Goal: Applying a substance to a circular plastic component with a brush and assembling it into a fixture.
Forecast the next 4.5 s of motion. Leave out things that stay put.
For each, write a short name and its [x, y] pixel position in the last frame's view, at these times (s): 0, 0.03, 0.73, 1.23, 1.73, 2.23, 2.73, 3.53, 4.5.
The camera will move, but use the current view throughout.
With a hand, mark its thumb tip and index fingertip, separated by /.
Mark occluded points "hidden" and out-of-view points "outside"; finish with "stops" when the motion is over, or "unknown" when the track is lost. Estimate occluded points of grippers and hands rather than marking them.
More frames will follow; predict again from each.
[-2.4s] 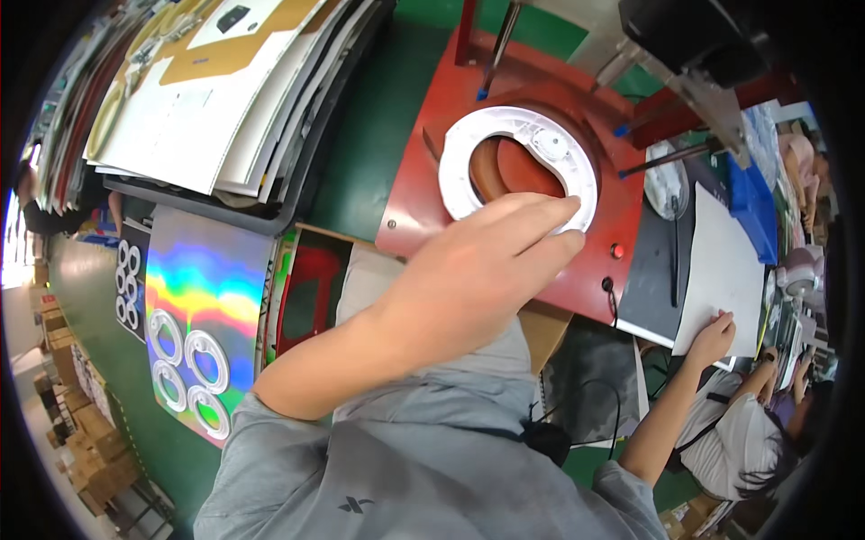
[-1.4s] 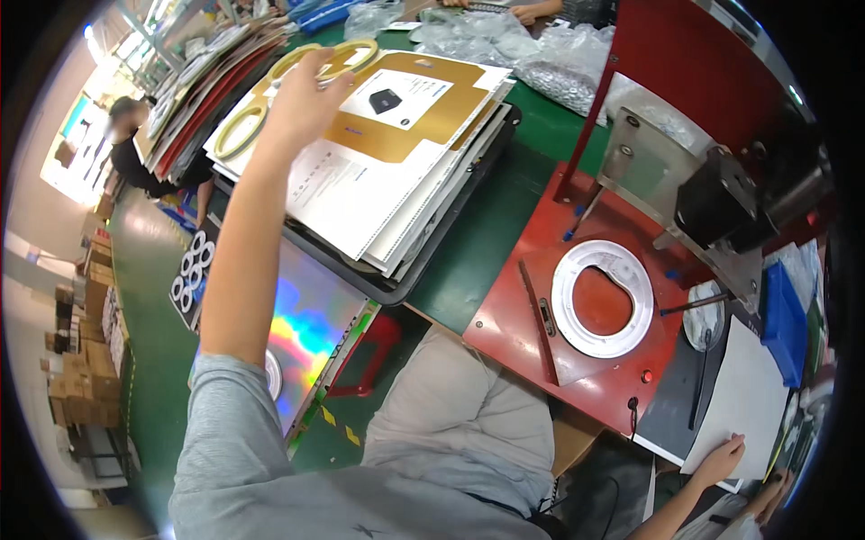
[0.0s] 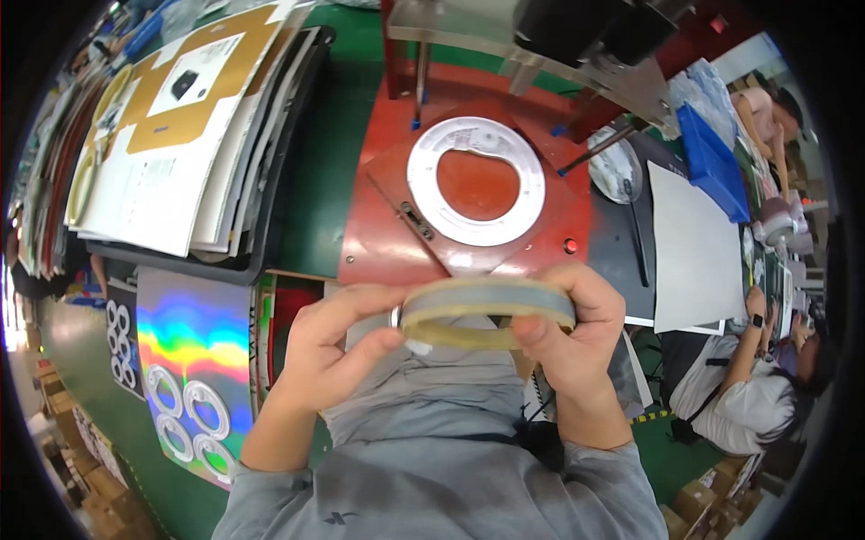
yellowish toothed ring with clasp: [487, 313] [490, 317] [507, 297] [494, 295] [497, 305] [538, 327] [515, 337] [493, 346] [504, 210]
black grease brush: [637, 232] [637, 232] [637, 232] [661, 211] [664, 192] [638, 258] [543, 261] [599, 366] [613, 196]
left hand: [404, 335]/[410, 288] [405, 341]/[411, 299] [439, 316]/[442, 282] [431, 314]/[436, 281] [429, 320]/[435, 284] [434, 296]/[465, 260] [402, 281]/[431, 256] [430, 384]/[459, 374] [434, 199]/[414, 181]
right hand: [500, 324]/[513, 304] [502, 325]/[520, 304] [653, 235]/[655, 235] [657, 215]/[659, 216] [676, 224]/[672, 221] [661, 295]/[652, 278] [608, 296]/[607, 266] [669, 327]/[649, 322] [530, 265]/[553, 238]

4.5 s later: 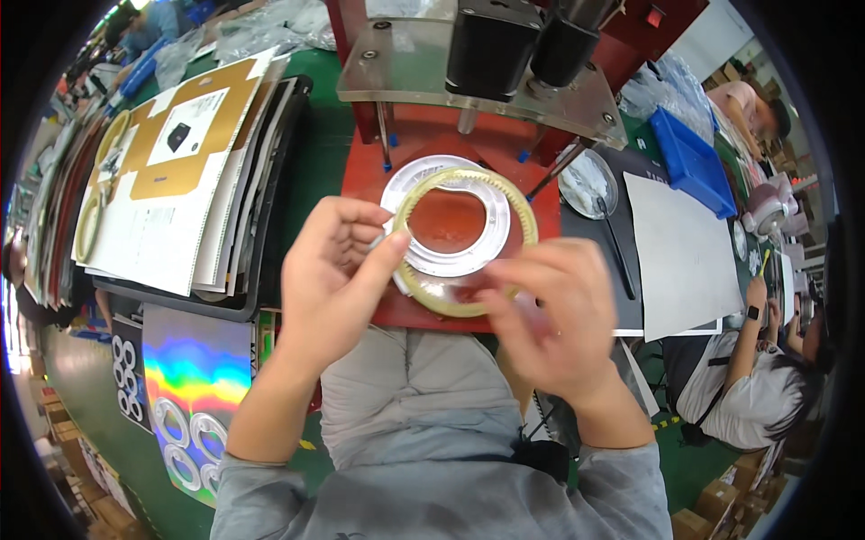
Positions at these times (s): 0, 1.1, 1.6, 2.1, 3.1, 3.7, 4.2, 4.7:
yellowish toothed ring with clasp: [465, 242] [514, 167] [460, 183] [433, 184] [464, 190] [464, 190] [465, 191] [452, 195]
left hand: [402, 238]/[384, 222] [527, 215]/[521, 170] [492, 231]/[462, 181] [455, 220]/[431, 184] [347, 244]/[340, 216] [354, 246]/[342, 217] [438, 253]/[438, 242] [410, 267]/[412, 258]

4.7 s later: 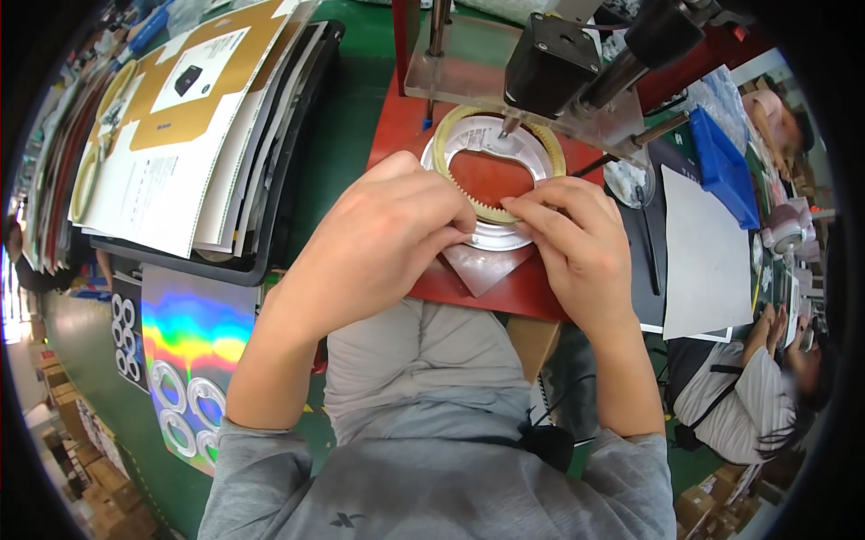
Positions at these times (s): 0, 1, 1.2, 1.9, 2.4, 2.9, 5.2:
white plastic ring housing: [489, 181] [489, 181] [489, 181] [489, 181] [489, 181] [492, 185] [478, 271]
yellowish toothed ring with clasp: [499, 162] [505, 158] [506, 159] [493, 178] [499, 176] [499, 182] [488, 288]
left hand: [448, 236]/[453, 227] [440, 261]/[453, 230] [442, 260]/[455, 220] [426, 244]/[433, 203] [449, 178]/[452, 154] [443, 169]/[456, 151] [441, 362]/[432, 306]
right hand: [532, 227]/[522, 207] [533, 224]/[528, 199] [534, 225]/[527, 200] [504, 241]/[497, 217] [505, 246]/[493, 221] [522, 186]/[528, 138] unknown

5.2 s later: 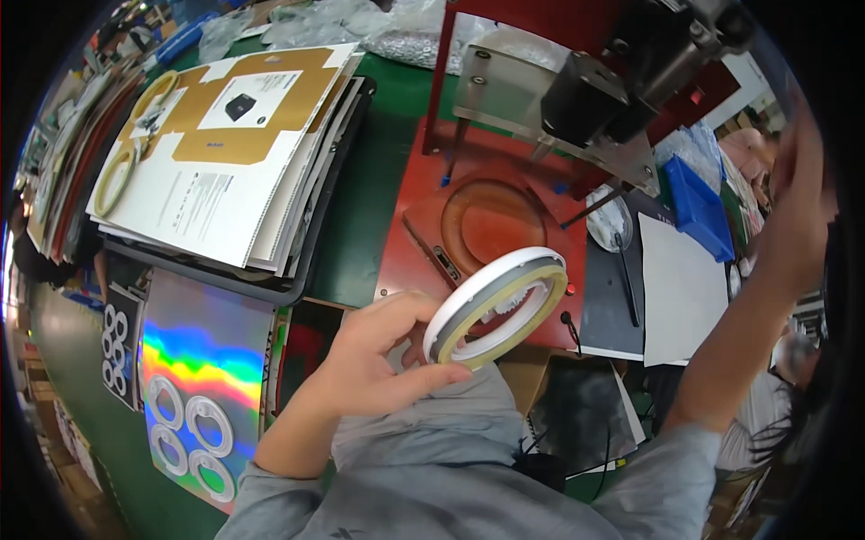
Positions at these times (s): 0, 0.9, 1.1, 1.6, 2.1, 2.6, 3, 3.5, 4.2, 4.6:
white plastic ring housing: [493, 300] [693, 301] [700, 298] hidden hidden hidden hidden hidden hidden hidden
yellowish toothed ring with clasp: [501, 313] [695, 303] [701, 299] hidden hidden hidden hidden hidden hidden hidden
white plastic ring housing: [165, 401] [165, 401] [165, 401] [163, 398] [169, 397] [293, 330] [514, 232] [498, 232] stops
yellowish toothed ring with clasp: [114, 181] [114, 181] [114, 181] [114, 181] [114, 181] [114, 181] [114, 181] [114, 181] [137, 162] [178, 218]
left hand: [461, 375]/[456, 328] [491, 389]/[488, 382] [443, 376]/[442, 371] [200, 395]/[185, 393] [185, 390]/[169, 381] [282, 319]/[271, 281] [541, 296]/[546, 275] [482, 339]/[506, 294] [160, 167]/[152, 143] [206, 254]/[199, 207]
right hand: [793, 120]/[787, 103] [707, 312]/[692, 306] [698, 312]/[685, 308] [678, 287]/[679, 288] [674, 292]/[673, 295] [678, 293]/[668, 294] [678, 301]/[672, 304] [675, 300]/[666, 301] [675, 299]/[665, 301] [685, 305]/[676, 299]

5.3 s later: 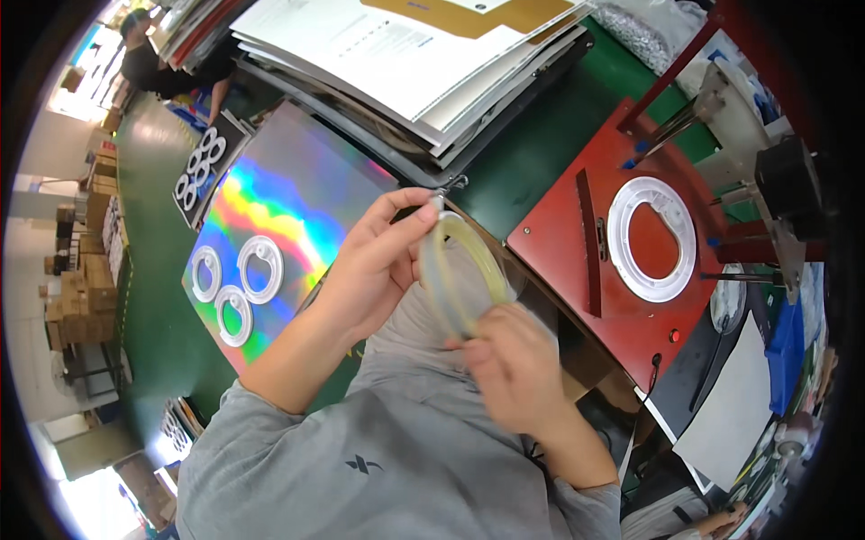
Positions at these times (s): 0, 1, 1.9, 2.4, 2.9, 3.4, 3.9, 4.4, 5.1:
black grease brush: [707, 364] [707, 364] [738, 339] [747, 333] [732, 377] [676, 336] [679, 383] [637, 439] [712, 356]
yellowish toothed ring with clasp: [465, 277] [611, 332] [584, 317] [578, 327] [680, 367] [667, 363] [637, 374] [600, 376] [603, 310]
left hand: [424, 198]/[431, 196] [517, 322]/[543, 284] [526, 296]/[545, 272] [518, 295]/[539, 272] [605, 285]/[659, 274] [590, 278]/[648, 278] [575, 311]/[621, 300] [552, 369]/[591, 377] [537, 258]/[570, 229]
right hand: [457, 350]/[460, 336] [673, 340]/[625, 360] [735, 355]/[736, 354] [743, 362]/[743, 357] [724, 410]/[724, 392] [698, 388]/[709, 366] [700, 458]/[717, 422] [693, 437]/[679, 428] [709, 382]/[714, 376]

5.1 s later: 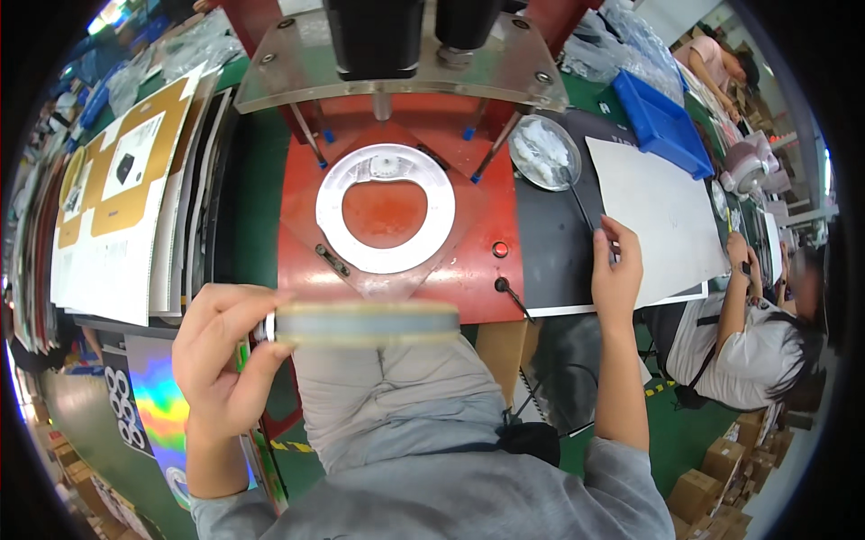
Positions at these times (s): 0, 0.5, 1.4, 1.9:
black grease brush: [582, 211] [565, 212] stops
yellowish toothed ring with clasp: [365, 324] [399, 231] [393, 161] [385, 183]
left hand: [277, 340]/[273, 300] [339, 234]/[324, 228] [373, 196]/[363, 166] [421, 233]/[387, 182]
right hand: [603, 232]/[603, 222] [389, 296]/[395, 256] unknown

